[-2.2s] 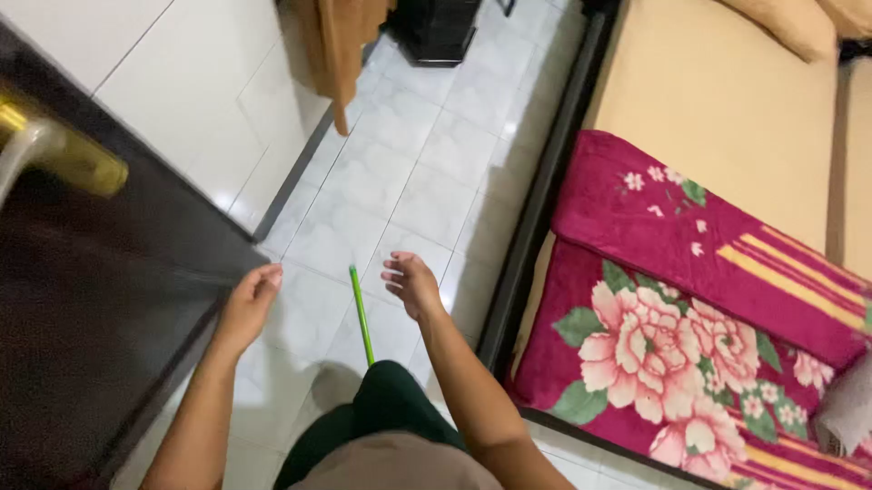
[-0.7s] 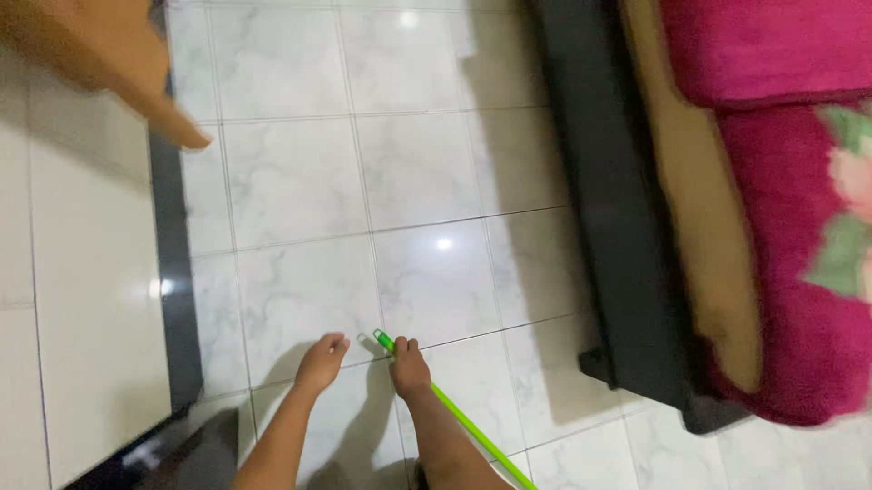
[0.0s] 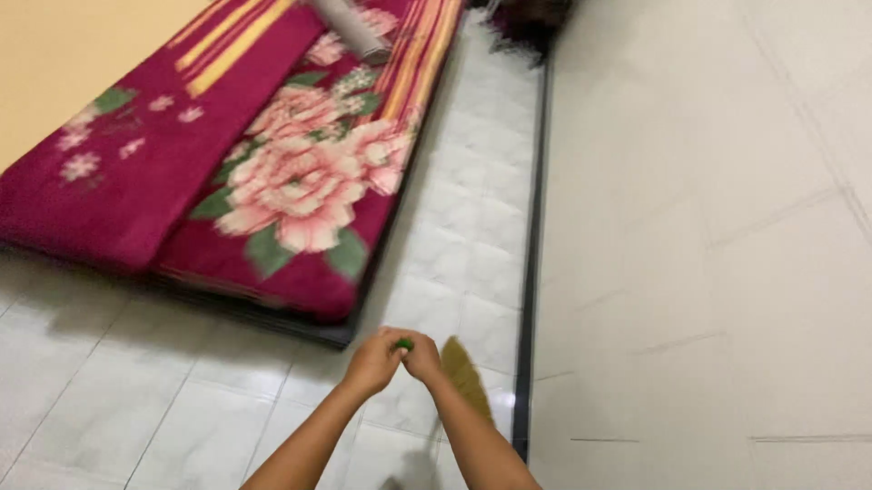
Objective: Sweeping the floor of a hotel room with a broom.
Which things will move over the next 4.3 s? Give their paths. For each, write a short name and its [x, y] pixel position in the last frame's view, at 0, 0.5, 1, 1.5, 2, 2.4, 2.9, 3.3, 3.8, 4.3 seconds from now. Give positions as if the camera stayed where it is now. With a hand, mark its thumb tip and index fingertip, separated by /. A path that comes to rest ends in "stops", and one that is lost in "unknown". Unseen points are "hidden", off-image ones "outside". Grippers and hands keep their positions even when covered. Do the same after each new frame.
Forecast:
green-handled straw broom: [439, 370] [513, 351] [539, 148] [527, 62] outside outside outside outside outside outside
left hand: [406, 353]/[410, 342] [574, 312]/[580, 303] [571, 110]/[582, 92] [550, 28]/[555, 19] outside outside outside outside outside outside
right hand: [404, 352]/[395, 344] [530, 333]/[530, 335] [546, 133]/[551, 120] [515, 84]/[521, 76] [537, 21]/[535, 15] [541, 8]/[534, 9] outside outside outside outside

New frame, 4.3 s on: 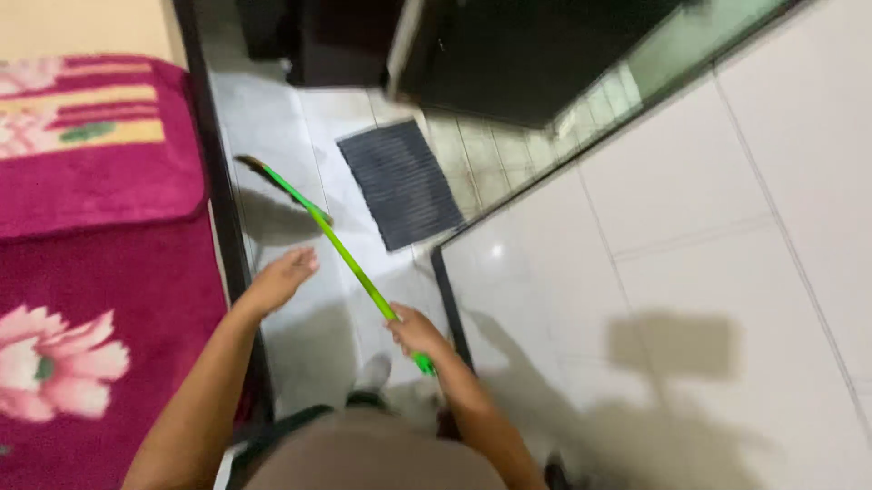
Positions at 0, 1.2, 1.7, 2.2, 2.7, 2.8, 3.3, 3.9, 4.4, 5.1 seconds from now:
green-handled straw broom: [343, 253] [340, 97] [344, 116] [310, 44] [356, 184] [342, 138] [345, 137] outside outside outside
left hand: [313, 269]/[312, 252] [286, 132]/[275, 130] [289, 81]/[279, 92] [302, 112]/[280, 118] [314, 171]/[290, 180] [307, 195]/[286, 204] [286, 191]/[269, 198] [247, 20]/[230, 31] outside outside
right hand: [389, 323]/[393, 309] [398, 155]/[395, 142] [409, 129]/[396, 126] [368, 73]/[345, 56] [408, 119]/[393, 131] [406, 70]/[391, 76] [390, 111]/[397, 101] outside outside outside

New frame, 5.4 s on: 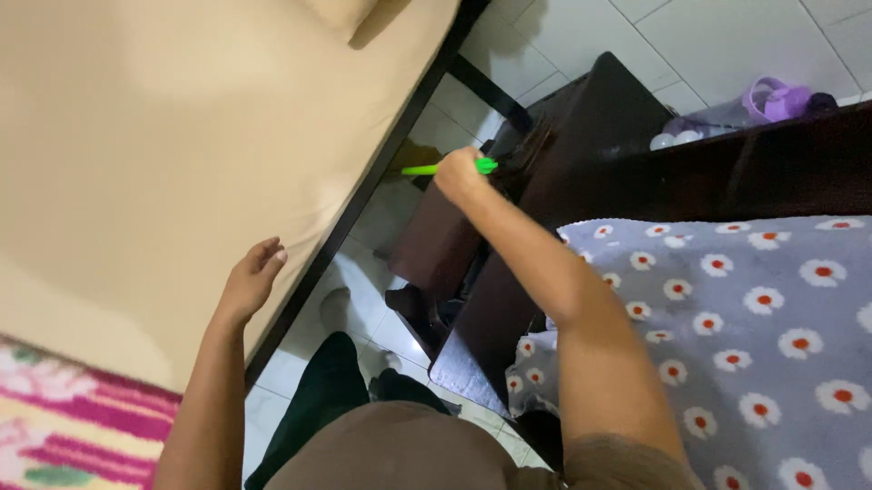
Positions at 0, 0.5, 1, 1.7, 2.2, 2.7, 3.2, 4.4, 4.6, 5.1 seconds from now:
green-handled straw broom: [422, 170] [365, 300] [317, 477] outside outside outside outside outside outside outside
left hand: [284, 255]/[276, 241] [272, 430]/[259, 406] outside outside outside outside outside outside outside outside
right hand: [452, 172]/[455, 174] [396, 289]/[402, 289] [358, 431]/[365, 417] outside outside outside outside outside outside outside

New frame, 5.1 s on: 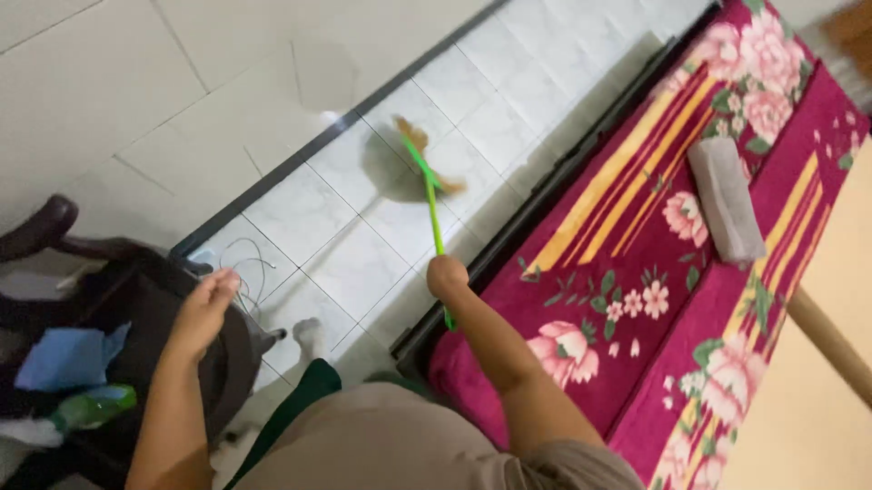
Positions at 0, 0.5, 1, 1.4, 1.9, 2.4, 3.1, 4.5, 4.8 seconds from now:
green-handled straw broom: [435, 222] [329, 243] [470, 102] [438, 129] [501, 22] [515, 76] [566, 63] outside outside
left hand: [233, 286]/[229, 272] [279, 178]/[276, 165] [361, 81]/[353, 77] [413, 19]/[402, 17] outside outside [558, 11]/[554, 18] outside/[629, 2] outside
right hand: [440, 278]/[443, 271] [372, 276]/[383, 273] [489, 159]/[491, 153] [472, 147]/[474, 151] [489, 62]/[496, 63] [506, 105]/[507, 111] [579, 88]/[566, 95] outside outside

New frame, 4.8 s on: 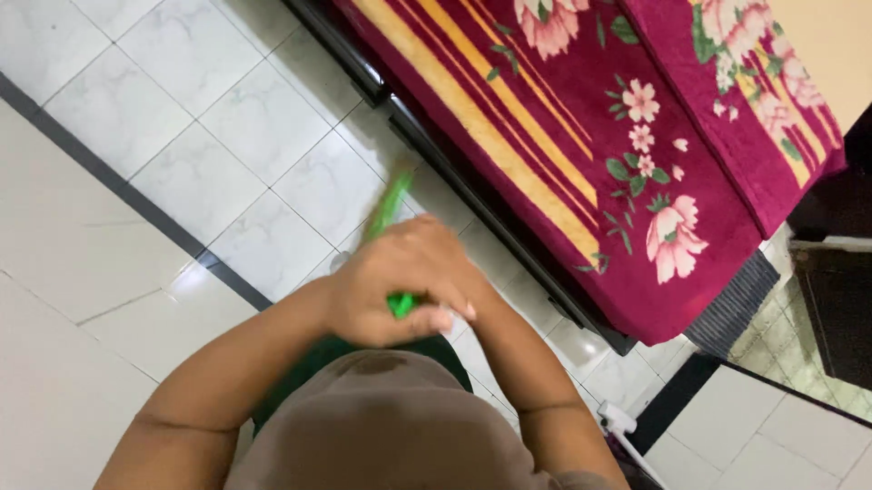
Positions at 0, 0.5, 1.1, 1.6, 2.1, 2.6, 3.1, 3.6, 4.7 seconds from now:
green-handled straw broom: [384, 218] [400, 235] [598, 416] [561, 375] [348, 238] [318, 151] [223, 59] [277, 219] [387, 301]
left hand: [455, 327]/[469, 324] [469, 279]/[475, 282] outside [568, 413]/[577, 419] [406, 288]/[406, 284] [349, 221]/[356, 222] [354, 76]/[361, 66] [397, 163]/[396, 154] [440, 365]/[412, 367]
right hand: [391, 251]/[399, 264] [434, 273]/[434, 266] [559, 414]/[563, 391] [504, 366]/[508, 348] [387, 278]/[384, 265] [313, 196]/[312, 197] [275, 108]/[257, 60] [297, 221]/[327, 230] [394, 256]/[376, 256]

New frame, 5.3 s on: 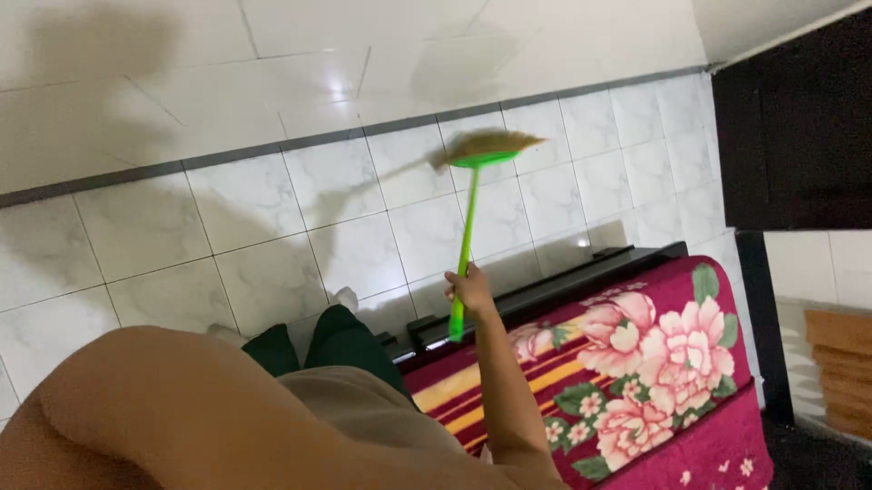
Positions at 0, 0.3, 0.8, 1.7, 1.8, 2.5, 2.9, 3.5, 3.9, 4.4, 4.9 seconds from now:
green-handled straw broom: [469, 229] [280, 258] [488, 283] [507, 317] [511, 298] [301, 237] [539, 181] [551, 205] [595, 218] [624, 200] [531, 265]
left hand: [450, 301]/[506, 313] [540, 155]/[556, 156] [371, 208]/[374, 196] [384, 226]/[385, 216] [372, 219]/[374, 208] [415, 117]/[419, 114] [496, 121]/[490, 117] [527, 101]/[518, 99] [578, 106]/[581, 104] [642, 141]/[641, 145] [611, 242]/[603, 251]
right hand: [450, 280]/[455, 277] [385, 329]/[372, 308] [490, 331]/[495, 338] [490, 360]/[496, 364] [480, 330]/[486, 333] [333, 256]/[327, 258] [556, 226]/[555, 226] [585, 260]/[572, 257] [602, 255]/[598, 256] [599, 251]/[597, 246] [475, 250]/[476, 264]

